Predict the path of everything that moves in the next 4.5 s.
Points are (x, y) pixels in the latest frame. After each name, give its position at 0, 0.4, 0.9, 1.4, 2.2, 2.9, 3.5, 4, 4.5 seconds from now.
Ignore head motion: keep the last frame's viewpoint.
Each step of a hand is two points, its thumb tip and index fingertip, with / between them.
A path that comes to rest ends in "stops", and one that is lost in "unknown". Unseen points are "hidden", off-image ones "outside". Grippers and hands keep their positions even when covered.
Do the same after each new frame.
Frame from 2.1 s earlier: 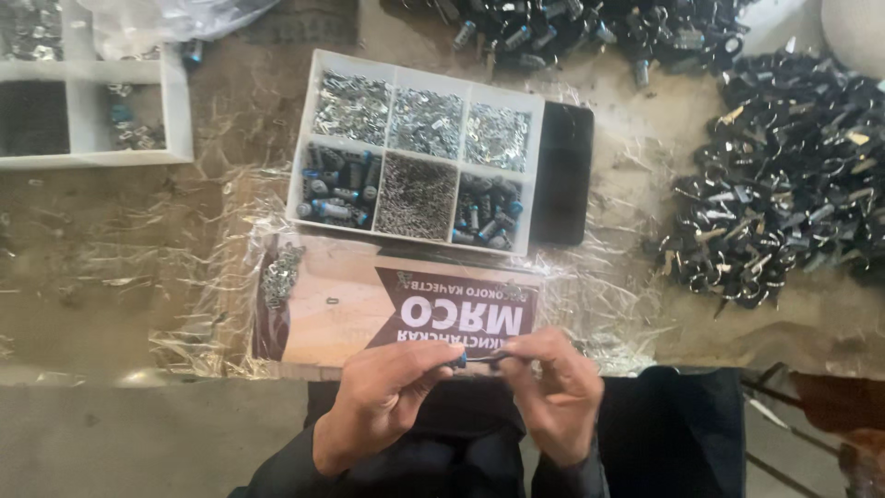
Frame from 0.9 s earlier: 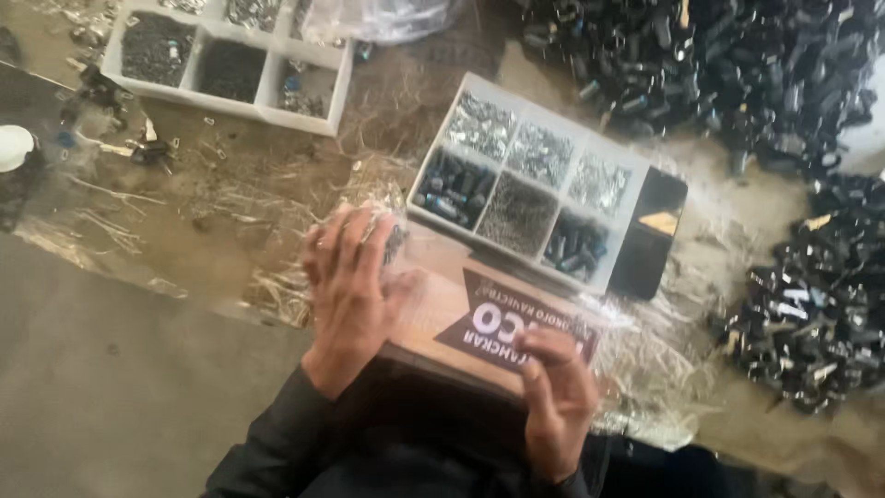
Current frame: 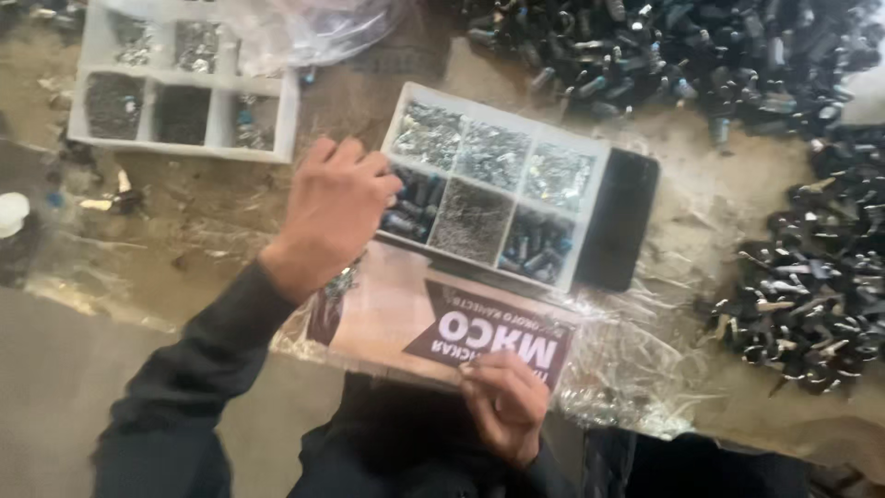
grey lock cylinder with blue end: hidden (456, 285) (497, 320) (482, 277) (462, 218) (463, 221) (467, 213) (466, 222) (464, 221)
left hand: (385, 201)/(391, 200) (444, 309)/(443, 290) (476, 344)/(484, 323) (448, 312)/(465, 283) (456, 233)/(462, 196) (460, 237)/(462, 201) (464, 236)/(457, 196) (464, 237)/(461, 202) (463, 238)/(458, 204)
right hand: (467, 377)/(471, 369) (497, 360)/(514, 328) (504, 329)/(509, 311) (473, 296)/(473, 244) (474, 224)/(475, 215) (480, 233)/(479, 224) (493, 212)/(498, 200) (484, 227)/(481, 220) (498, 224)/(493, 220)

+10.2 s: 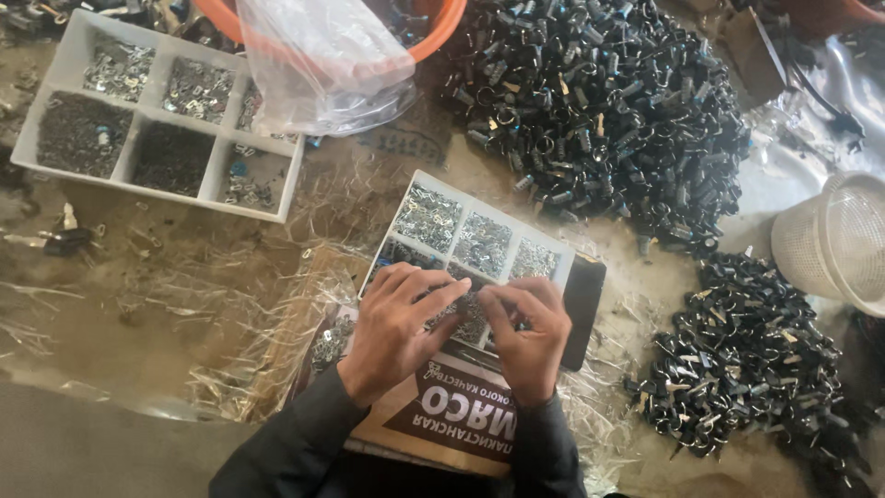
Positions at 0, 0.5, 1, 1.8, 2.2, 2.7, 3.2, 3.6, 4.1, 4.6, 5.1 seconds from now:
grey lock cylinder with blue end: (463, 300) (464, 302) (464, 304) (464, 306) (466, 309) (430, 320) (423, 303) (424, 299) (418, 379) (450, 437) (460, 446)
black-headed keys on a ring: hidden hidden hidden hidden hidden hidden (655, 330) (586, 402) stops
left hand: (461, 317)/(463, 281) (460, 315)/(466, 286) (451, 316)/(469, 288) (463, 317)/(465, 290) (459, 320)/(464, 291) (431, 341)/(435, 302) (425, 326)/(426, 284) (428, 317)/(428, 276) (420, 391)/(418, 359) (449, 454)/(454, 419) (457, 461)/(464, 425)
right hand: (486, 297)/(490, 290) (472, 310)/(470, 299) (468, 310)/(467, 303) (472, 311)/(471, 305) (470, 310)/(468, 308) (484, 329)/(477, 313) (652, 335)/(663, 323) (584, 399)/(593, 392) (574, 403)/(589, 400) (484, 440)/(520, 415) (464, 484)/(467, 467)

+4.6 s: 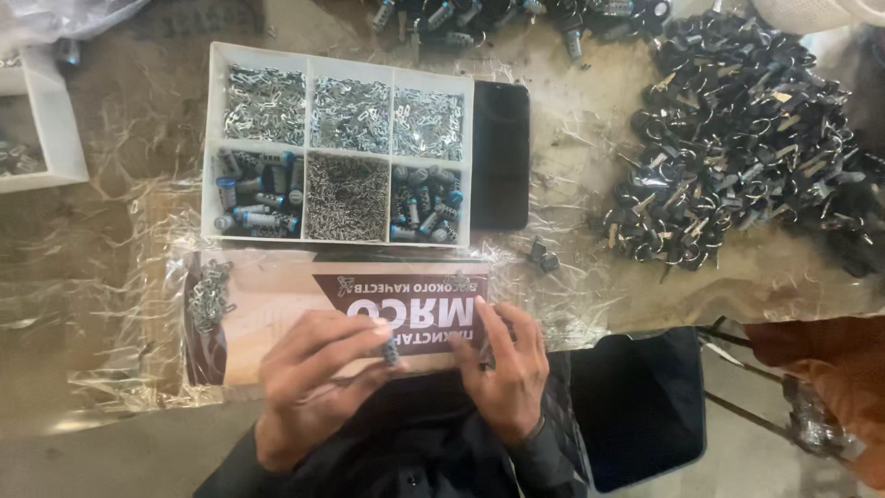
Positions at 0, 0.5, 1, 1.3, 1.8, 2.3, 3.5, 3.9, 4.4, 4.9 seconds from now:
grey lock cylinder with blue end: (390, 350) (406, 355) (412, 356) (398, 360) (423, 376) (409, 386) (355, 365) (386, 374) (391, 377) (387, 368)
left hand: (399, 366)/(383, 332) (412, 368)/(400, 334) (417, 375)/(405, 340) (407, 372)/(392, 338) (426, 393)/(419, 357) (412, 403)/(398, 367) (364, 383)/(347, 349) (391, 392)/(377, 353) (396, 396)/(382, 356) (390, 387)/(378, 355)
right hand: (452, 335)/(481, 298) (450, 380)/(445, 365) (464, 324)/(470, 315) (442, 377)/(459, 344) (451, 375)/(459, 364) (424, 375)/(429, 372) (397, 393)/(385, 380) (415, 374)/(415, 372) (414, 364)/(412, 364) (414, 365)/(415, 358)

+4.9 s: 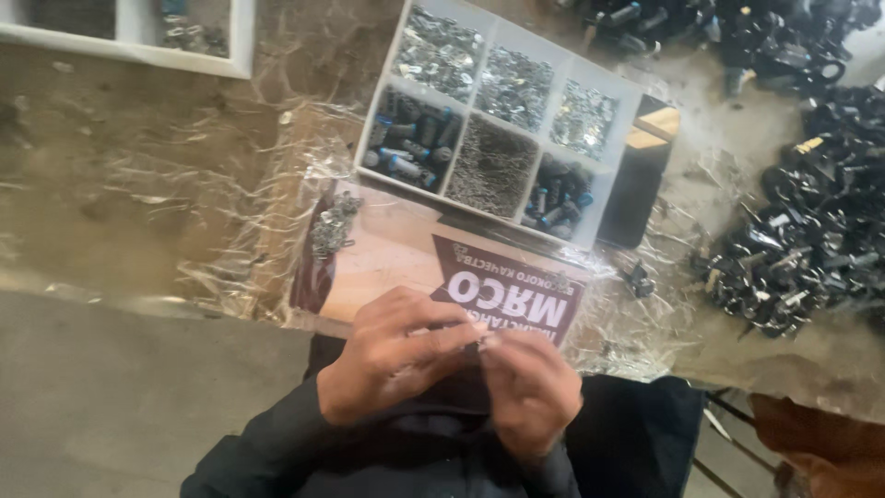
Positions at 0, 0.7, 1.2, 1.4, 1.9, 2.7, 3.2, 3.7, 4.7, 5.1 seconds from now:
grey lock cylinder with blue end: (474, 344) (284, 311) (446, 355) (467, 369) (471, 359) (465, 359) (482, 366) (479, 361) (329, 321) (377, 333)
left hand: (466, 364)/(476, 330) (307, 325)/(267, 296) (444, 369)/(444, 334) (459, 384)/(466, 343) (466, 380)/(474, 341) (463, 379)/(471, 339) (474, 380)/(484, 341) (472, 385)/(481, 342) (352, 342)/(317, 298) (392, 355)/(368, 310)
right hand: (487, 349)/(494, 343) (365, 321)/(370, 266) (488, 375)/(493, 369) (477, 371)/(487, 369) (471, 365)/(489, 348) (474, 359)/(502, 328) (498, 385)/(517, 383) (485, 369)/(494, 365) (399, 311)/(411, 271) (413, 353)/(411, 323)

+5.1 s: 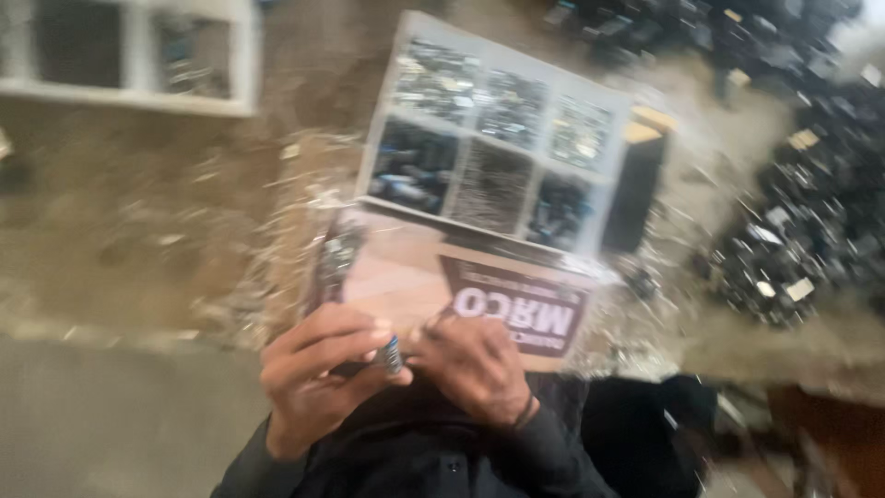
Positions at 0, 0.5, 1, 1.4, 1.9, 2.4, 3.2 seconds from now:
grey lock cylinder with blue end: (391, 354) (452, 367) (472, 375) (468, 364) (421, 344) (426, 336) (476, 370)
left hand: (406, 374)/(381, 333) (456, 388)/(452, 344) (472, 387)/(467, 351) (460, 379)/(466, 351) (433, 366)/(415, 323) (436, 357)/(419, 315) (477, 386)/(474, 347)
right hand: (426, 369)/(423, 340) (460, 396)/(467, 382) (487, 382)/(496, 382) (474, 380)/(482, 367) (474, 331)/(487, 308) (452, 346)/(482, 302) (494, 377)/(512, 376)

